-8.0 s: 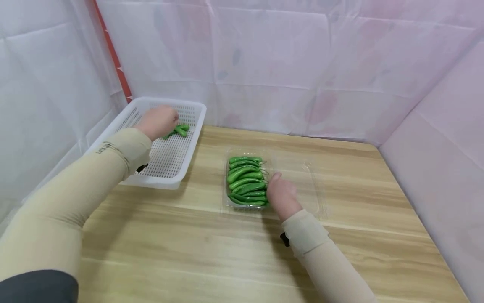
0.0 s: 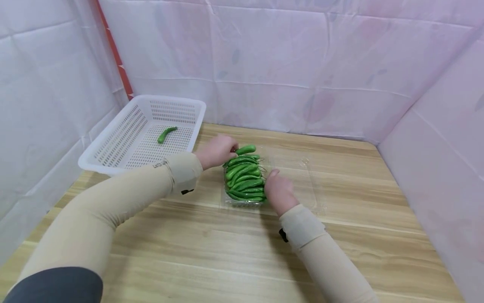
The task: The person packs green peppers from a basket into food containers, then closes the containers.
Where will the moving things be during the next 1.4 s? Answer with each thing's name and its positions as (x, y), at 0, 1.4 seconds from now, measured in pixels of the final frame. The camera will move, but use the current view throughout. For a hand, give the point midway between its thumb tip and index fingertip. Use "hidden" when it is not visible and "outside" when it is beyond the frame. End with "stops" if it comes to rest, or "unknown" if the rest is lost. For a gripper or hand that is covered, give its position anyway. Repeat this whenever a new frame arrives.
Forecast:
left hand: (244, 156) (233, 139)

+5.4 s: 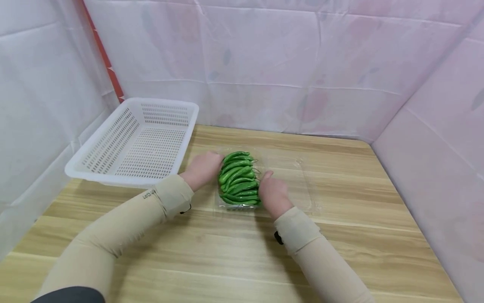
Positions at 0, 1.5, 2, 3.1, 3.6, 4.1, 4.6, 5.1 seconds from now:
clear plastic clamshell container: (262, 183) (261, 182) (261, 180) (250, 180) (251, 180) (251, 181) (253, 178) (252, 174)
left hand: (228, 165) (224, 166) (224, 168) (215, 201) (243, 212) (236, 165) (233, 159) (232, 156)
right hand: (278, 179) (280, 178) (280, 178) (268, 169) (296, 162) (288, 169) (288, 166) (290, 164)

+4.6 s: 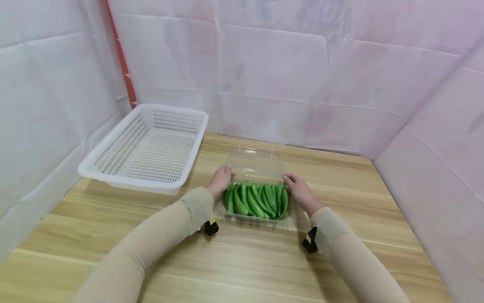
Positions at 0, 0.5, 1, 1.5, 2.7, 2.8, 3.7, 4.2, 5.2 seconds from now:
clear plastic clamshell container: (256, 187) (255, 183) (256, 182) (258, 181) (256, 192) (255, 192) (255, 193) stops
left hand: (238, 168) (237, 164) (237, 165) (237, 166) (237, 166) (237, 164) (226, 179) (226, 195) (227, 215)
right hand: (291, 177) (293, 175) (294, 176) (293, 178) (290, 175) (290, 175) (294, 176) (307, 186) (300, 214)

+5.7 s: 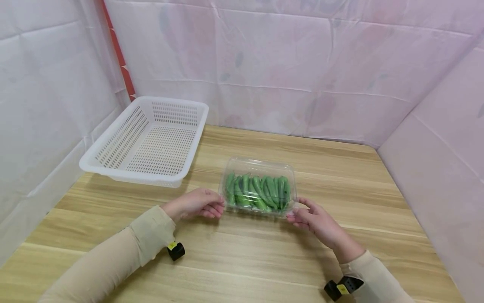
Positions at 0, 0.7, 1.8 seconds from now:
clear plastic clamshell container: (258, 188) (258, 182) (257, 176)
left hand: (230, 207) (231, 199) (232, 190)

